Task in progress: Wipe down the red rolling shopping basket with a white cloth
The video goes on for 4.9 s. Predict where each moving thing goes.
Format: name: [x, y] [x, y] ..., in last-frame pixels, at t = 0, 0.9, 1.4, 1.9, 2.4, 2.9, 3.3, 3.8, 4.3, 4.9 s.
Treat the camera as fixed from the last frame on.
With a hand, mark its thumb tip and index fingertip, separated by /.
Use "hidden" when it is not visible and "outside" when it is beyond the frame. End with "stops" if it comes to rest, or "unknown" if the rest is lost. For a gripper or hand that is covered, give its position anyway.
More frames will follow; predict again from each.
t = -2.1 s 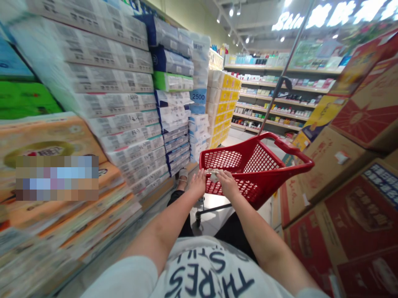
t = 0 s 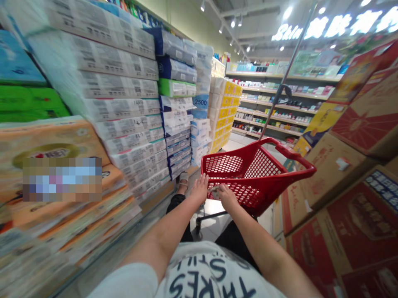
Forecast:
white cloth: [215, 193] [219, 185] [226, 193] [223, 187] [220, 192] [218, 193] [217, 190] [216, 192] [217, 194] [219, 191]
right hand: [219, 193]/[215, 191] [225, 192]/[220, 188] [230, 195]/[225, 191] [228, 190]/[222, 188] [224, 192]/[219, 191] [221, 192]/[216, 191] [221, 190]/[215, 187] [218, 195]/[215, 196] [219, 194]/[216, 194] [223, 194]/[219, 193]

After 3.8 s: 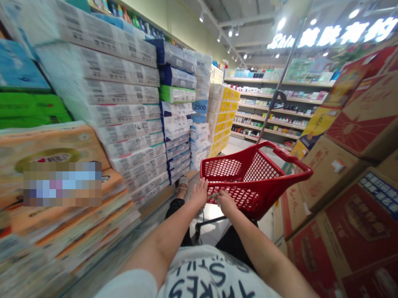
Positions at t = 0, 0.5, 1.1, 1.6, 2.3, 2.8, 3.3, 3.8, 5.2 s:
white cloth: [216, 197] [217, 199] [220, 196] [219, 197] [217, 195] [218, 192] [219, 189] [219, 191] [211, 183]
right hand: [218, 200]/[215, 201] [219, 199]/[216, 199] [223, 198]/[219, 198] [222, 195]/[219, 196] [222, 195]/[217, 196] [220, 192]/[216, 191] [222, 191]/[218, 190] [223, 192]/[219, 194] [219, 189]/[212, 185]

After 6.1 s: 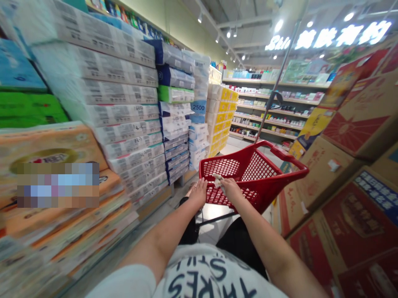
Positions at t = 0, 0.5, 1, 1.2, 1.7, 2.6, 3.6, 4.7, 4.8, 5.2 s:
white cloth: [218, 181] [217, 182] [217, 182] [217, 182] [224, 181] [227, 181] stops
left hand: [202, 194]/[206, 181] [202, 194]/[206, 182] [203, 194]/[206, 181] [203, 193]/[207, 180] [209, 192]/[211, 181] [211, 195]/[215, 181] [211, 191]/[215, 179] stops
right hand: [221, 186]/[218, 184] [221, 186]/[217, 184] [222, 187]/[217, 183] [222, 187]/[217, 183] [229, 187]/[224, 182] [232, 185]/[229, 181] [238, 183]/[234, 181] [239, 185]/[233, 178] stops

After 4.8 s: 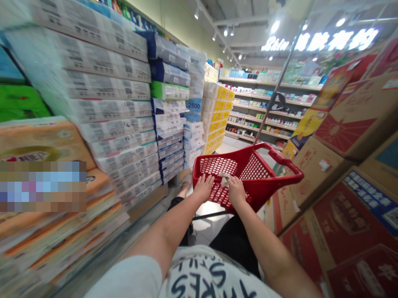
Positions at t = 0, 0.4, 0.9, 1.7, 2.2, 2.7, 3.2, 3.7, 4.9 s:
red rolling shopping basket: [241, 180] [240, 179] [236, 177] [232, 177] [234, 177] [235, 178] [234, 177] [235, 178] hidden

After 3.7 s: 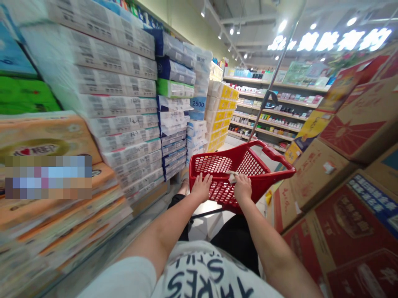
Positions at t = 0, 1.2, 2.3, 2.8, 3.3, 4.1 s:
white cloth: [233, 177] [219, 180] [218, 178] [233, 179] [218, 179] [236, 178]
right hand: [237, 181]/[233, 176] [226, 182]/[222, 178] [225, 182]/[221, 173] [239, 182]/[235, 176] [225, 185]/[219, 176] [241, 180]/[239, 179]

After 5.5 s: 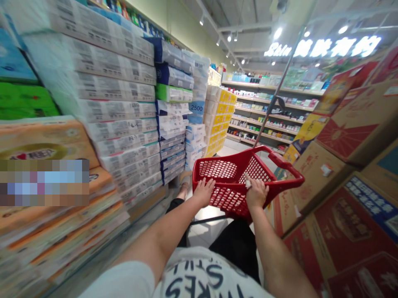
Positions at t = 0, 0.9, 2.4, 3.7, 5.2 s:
white cloth: [248, 181] [250, 178] [217, 189] [232, 189] [228, 186]
right hand: [253, 186]/[250, 180] [251, 182]/[250, 176] [221, 191]/[215, 182] [237, 188]/[233, 180] [235, 189]/[229, 181]

